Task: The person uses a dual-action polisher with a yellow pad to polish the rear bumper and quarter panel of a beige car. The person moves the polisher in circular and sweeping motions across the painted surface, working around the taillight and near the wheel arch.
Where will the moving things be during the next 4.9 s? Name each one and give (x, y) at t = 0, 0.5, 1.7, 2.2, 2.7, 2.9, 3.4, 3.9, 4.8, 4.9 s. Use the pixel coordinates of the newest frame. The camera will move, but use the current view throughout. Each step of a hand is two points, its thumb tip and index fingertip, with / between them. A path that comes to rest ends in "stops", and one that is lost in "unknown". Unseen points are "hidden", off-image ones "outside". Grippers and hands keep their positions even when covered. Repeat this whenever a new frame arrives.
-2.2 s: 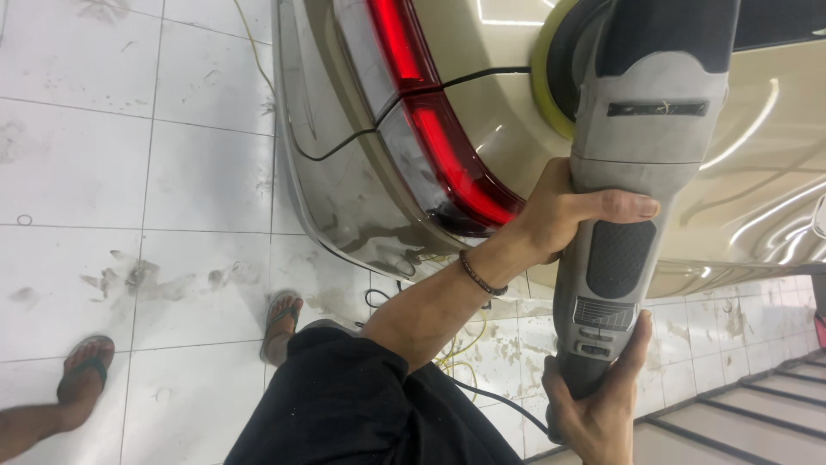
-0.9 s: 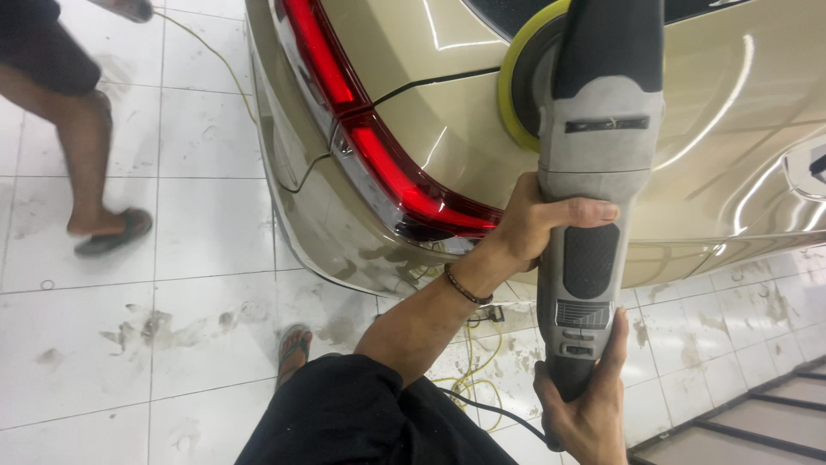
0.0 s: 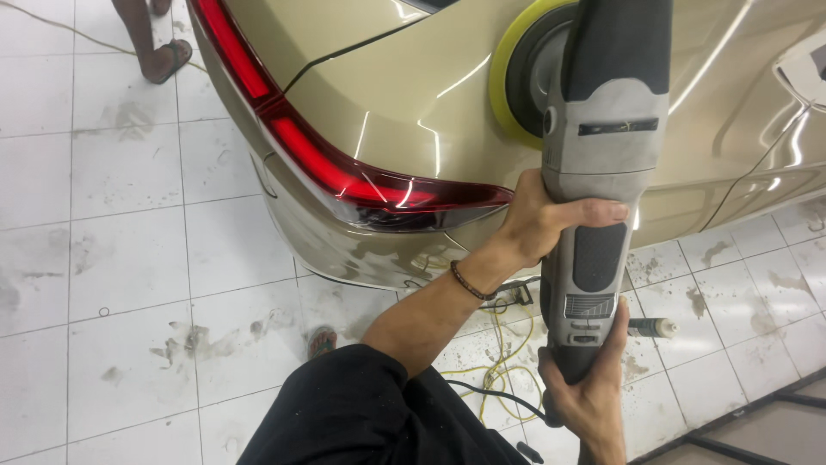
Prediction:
grey and black polisher with yellow pad: (607, 149) (437, 152) (422, 165) (577, 202) (548, 230) (490, 223) (353, 188) (429, 216) (374, 189) (420, 213)
left hand: (623, 221)/(616, 210) (485, 220)/(493, 192) (498, 225)/(495, 191) (618, 256)/(601, 241) (558, 286)/(550, 265) (510, 277)/(506, 257) (412, 254)/(418, 233) (472, 277)/(466, 258) (386, 251)/(397, 222) (413, 269)/(421, 247)
right hand: (549, 360)/(628, 307) (473, 351)/(509, 284) (453, 352)/(483, 288) (489, 358)/(552, 320) (432, 373)/(515, 348) (398, 374)/(470, 345) (342, 374)/(397, 324) (362, 371)/(427, 331) (311, 354)/(382, 317) (321, 358)/(388, 331)

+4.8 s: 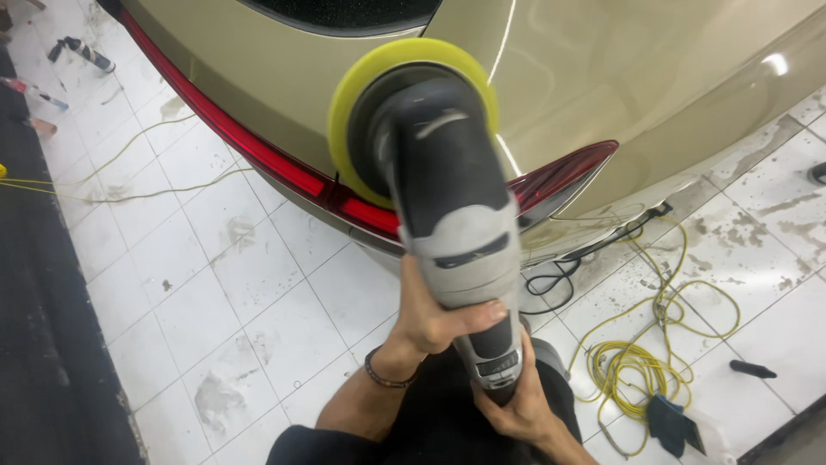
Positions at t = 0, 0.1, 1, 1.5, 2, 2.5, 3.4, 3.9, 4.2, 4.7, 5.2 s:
grey and black polisher with yellow pad: (456, 226) (511, 222) (392, 232) (367, 239) (284, 212) (474, 252) (375, 241) (314, 249) (376, 269) (363, 284) (344, 302)
left hand: (510, 310)/(503, 271) (545, 312)/(539, 278) (341, 321)/(370, 271) (339, 330)/(357, 317) (296, 311)/(338, 275) (348, 326)/(375, 280) (324, 322)/(348, 278) (336, 339)/(359, 356) (408, 376)/(402, 367) (448, 366)/(463, 365) (427, 395)/(425, 341)
right hand: (476, 392)/(523, 331) (486, 391)/(535, 338) (346, 362)/(390, 334) (326, 351)/(373, 320) (302, 348)/(356, 308) (358, 358)/(371, 338) (335, 353)/(350, 340) (342, 382)/(386, 330) (393, 411)/(437, 349) (439, 433)/(456, 357) (442, 438)/(453, 360)

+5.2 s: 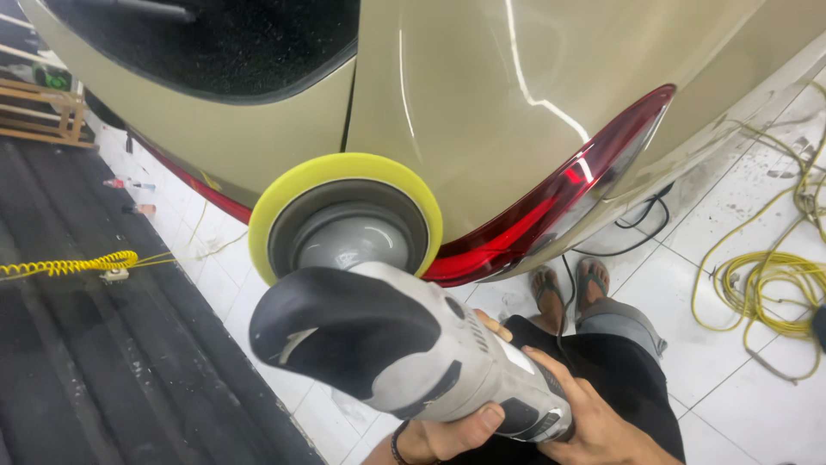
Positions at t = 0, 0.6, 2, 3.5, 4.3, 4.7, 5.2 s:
grey and black polisher with yellow pad: (394, 329) (407, 343) (542, 272) (630, 199) (541, 231) (540, 251) (616, 195)
left hand: (499, 418)/(482, 361) (552, 401)/(503, 322) (750, 333)/(724, 275) (758, 298)/(676, 237) (628, 365)/(567, 293) (546, 144)/(429, 44) outside
right hand: (535, 440)/(527, 355) (594, 435)/(563, 340) (679, 419)/(667, 314) (681, 393)/(658, 312) (685, 396)/(667, 310) (670, 395)/(650, 295) (698, 382)/(691, 297)

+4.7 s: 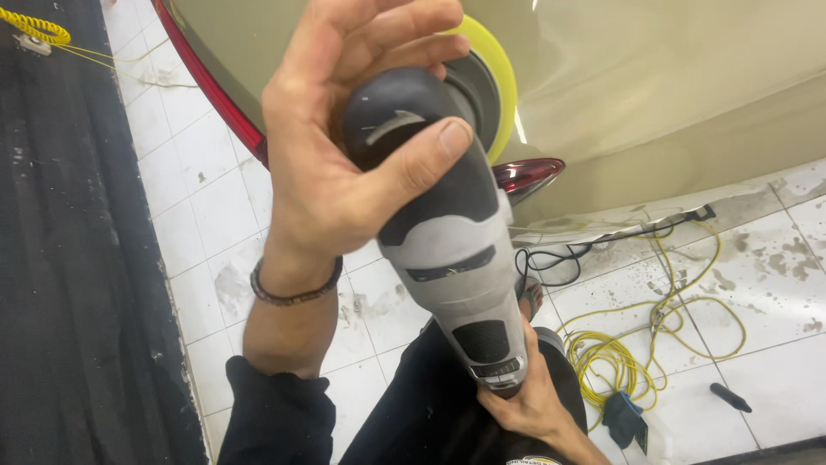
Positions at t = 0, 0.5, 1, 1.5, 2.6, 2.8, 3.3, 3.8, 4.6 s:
grey and black polisher with yellow pad: (445, 232) (521, 219) (455, 222) (508, 207) (626, 179) (603, 194) (733, 191) (702, 205) (630, 222)
left hand: (455, 136)/(409, 7) (672, 58)/(627, 86) (536, 64)/(511, 90) (675, 27)/(629, 56) outside outside/(808, 17) outside outside outside
right hand: (486, 389)/(516, 314) (510, 388)/(542, 329) (503, 393)/(526, 313) (541, 389)/(559, 305) (648, 380)/(644, 286) (640, 387)/(637, 293) (671, 370)/(691, 304) (661, 368)/(680, 292) (641, 371)/(657, 291)

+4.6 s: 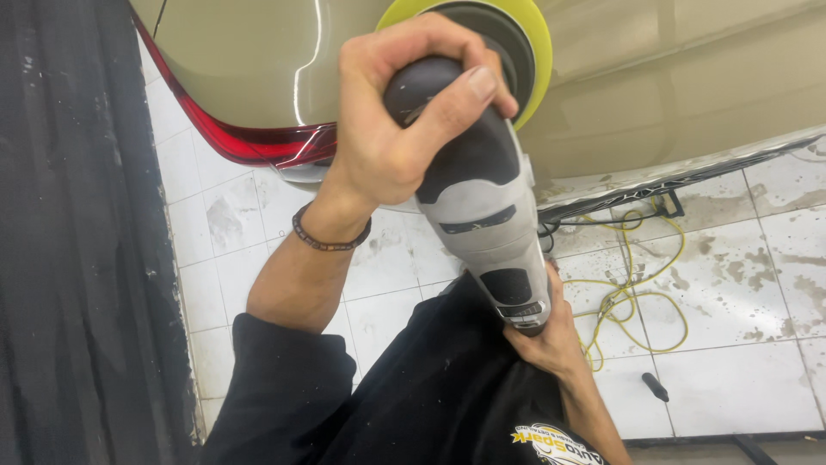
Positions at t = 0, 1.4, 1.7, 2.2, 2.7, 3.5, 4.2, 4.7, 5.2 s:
grey and black polisher with yellow pad: (475, 187) (492, 172) (450, 151) (593, 135) (784, 70) outside outside outside (721, 114)
left hand: (495, 77)/(489, 97) (542, 38)/(531, 53) (421, 78)/(445, 57) outside outside outside unknown
right hand: (514, 333)/(545, 265) (520, 322)/(553, 256) (504, 321)/(534, 252) (578, 322)/(608, 243) (687, 308)/(721, 215) (776, 302)/(807, 206) (779, 303)/(811, 211) (732, 306)/(763, 218) (690, 308)/(716, 220)

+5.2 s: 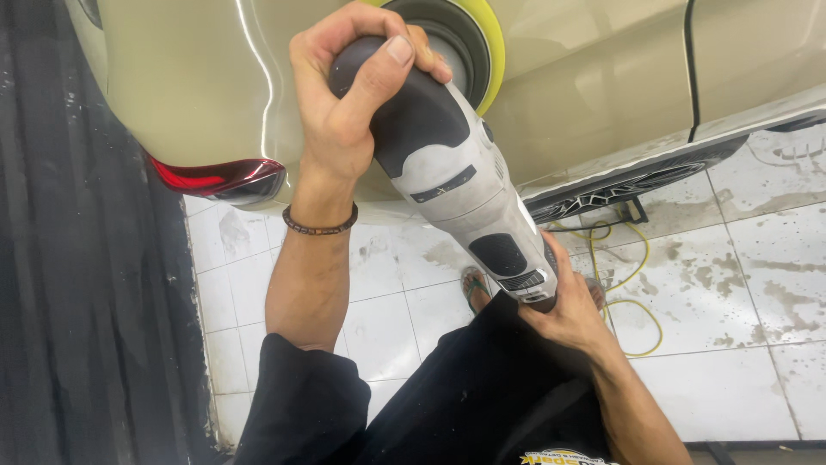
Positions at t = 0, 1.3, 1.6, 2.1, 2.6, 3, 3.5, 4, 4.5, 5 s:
grey and black polisher with yellow pad: (445, 165) (344, 190) (323, 195) (298, 216) (375, 191) (477, 129) (501, 94) (431, 134) (366, 141) (337, 142)
left hand: (410, 50)/(417, 65) (238, 129)/(254, 133) (213, 144)/(229, 146) (194, 176)/(206, 179) (253, 121)/(273, 129) (366, 46)/(404, 46) (311, 174)/(278, 126) (420, 275)/(431, 185) (366, 264)/(371, 195) (329, 267)/(340, 200)
right hand: (521, 311)/(541, 237) (476, 317)/(476, 241) (465, 317)/(460, 243) (443, 326)/(431, 248) (503, 321)/(510, 243) (537, 297)/(544, 285) (499, 299)/(504, 289) (479, 300)/(483, 279) (453, 298)/(447, 288) (442, 298)/(432, 285)

